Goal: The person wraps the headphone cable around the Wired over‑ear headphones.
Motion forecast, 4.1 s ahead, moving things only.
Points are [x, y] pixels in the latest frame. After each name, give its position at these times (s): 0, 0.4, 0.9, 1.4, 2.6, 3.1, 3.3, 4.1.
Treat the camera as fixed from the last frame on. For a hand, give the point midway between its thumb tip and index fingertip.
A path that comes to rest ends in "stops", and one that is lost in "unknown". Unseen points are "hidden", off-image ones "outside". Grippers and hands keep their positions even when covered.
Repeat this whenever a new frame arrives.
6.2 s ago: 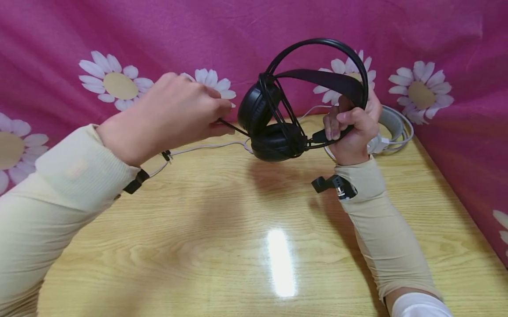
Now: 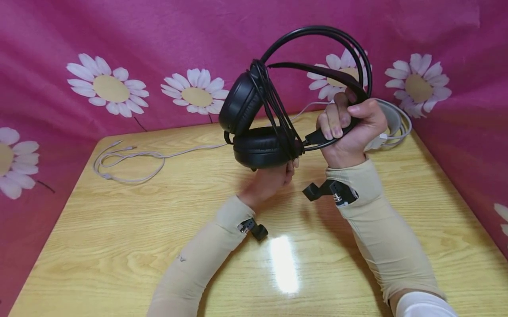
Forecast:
black over-ear headphones with cable: [273, 114] [274, 112] [274, 111] [275, 110] [266, 118] [261, 126] [257, 129] [255, 136]
right hand: [352, 114] [347, 115] [338, 109] [336, 107] [328, 109] [314, 114] [311, 117] [298, 122]

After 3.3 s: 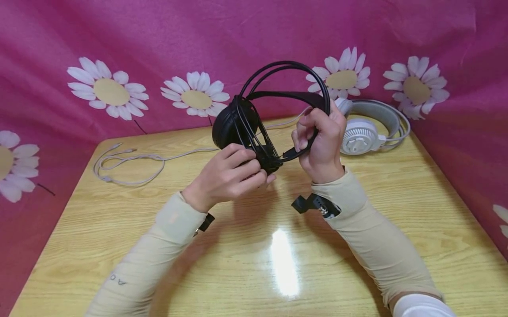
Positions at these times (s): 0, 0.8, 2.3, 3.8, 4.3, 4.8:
black over-ear headphones with cable: [256, 131] [254, 138] [238, 150] [217, 176] [214, 181] [209, 187]
left hand: [268, 172] [266, 161] [245, 171] [197, 165] [194, 172] [179, 175]
right hand: [310, 120] [298, 124] [261, 120] [241, 169] [238, 177] [238, 192]

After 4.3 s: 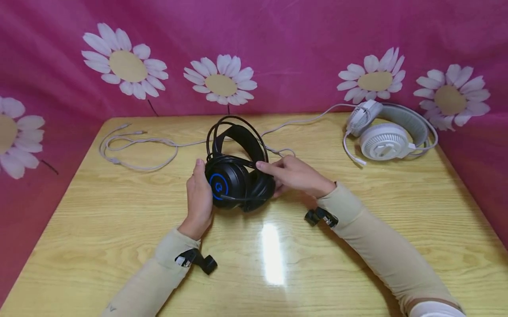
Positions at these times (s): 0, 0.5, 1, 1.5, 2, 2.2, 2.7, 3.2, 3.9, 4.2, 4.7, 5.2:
black over-ear headphones with cable: [237, 176] [231, 182] [229, 184] [228, 188] [229, 189] [230, 189] [231, 191] [220, 183] stops
left hand: [214, 164] [197, 166] [199, 172] [200, 172] [199, 174] [200, 174] [197, 174] [183, 165] [173, 166] [181, 163] [228, 161] [262, 169]
right hand: [262, 173] [262, 190] [260, 188] [258, 196] [260, 196] [260, 196] [267, 187] [309, 146] [383, 131] [391, 142] [399, 152] [409, 148]

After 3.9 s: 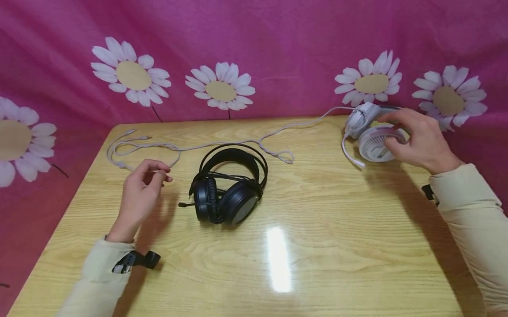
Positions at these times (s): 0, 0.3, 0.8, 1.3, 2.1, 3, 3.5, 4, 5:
white over-ear headphones with cable: [381, 135] [381, 135] [381, 135] [384, 134] [385, 134] [379, 139] [376, 140] [377, 140] [376, 116]
left hand: [174, 169] [181, 165] [224, 163] [256, 170] [289, 178] [292, 182] [294, 188] [296, 189] [291, 182]
right hand: [379, 132] [388, 143] [398, 153] [409, 149] [415, 143] [403, 172] [394, 173] [397, 174] [403, 142]

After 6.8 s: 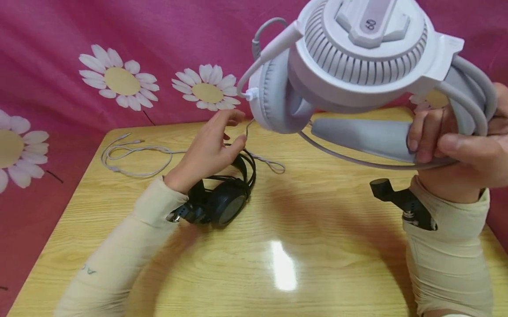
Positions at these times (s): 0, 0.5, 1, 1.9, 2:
white over-ear headphones with cable: [365, 75] [392, 66] [379, 79] [360, 76] [374, 67]
left hand: [249, 128] [268, 116] [261, 101] [229, 52] [230, 43]
right hand: [439, 129] [464, 148] [456, 137] [430, 121] [445, 124]

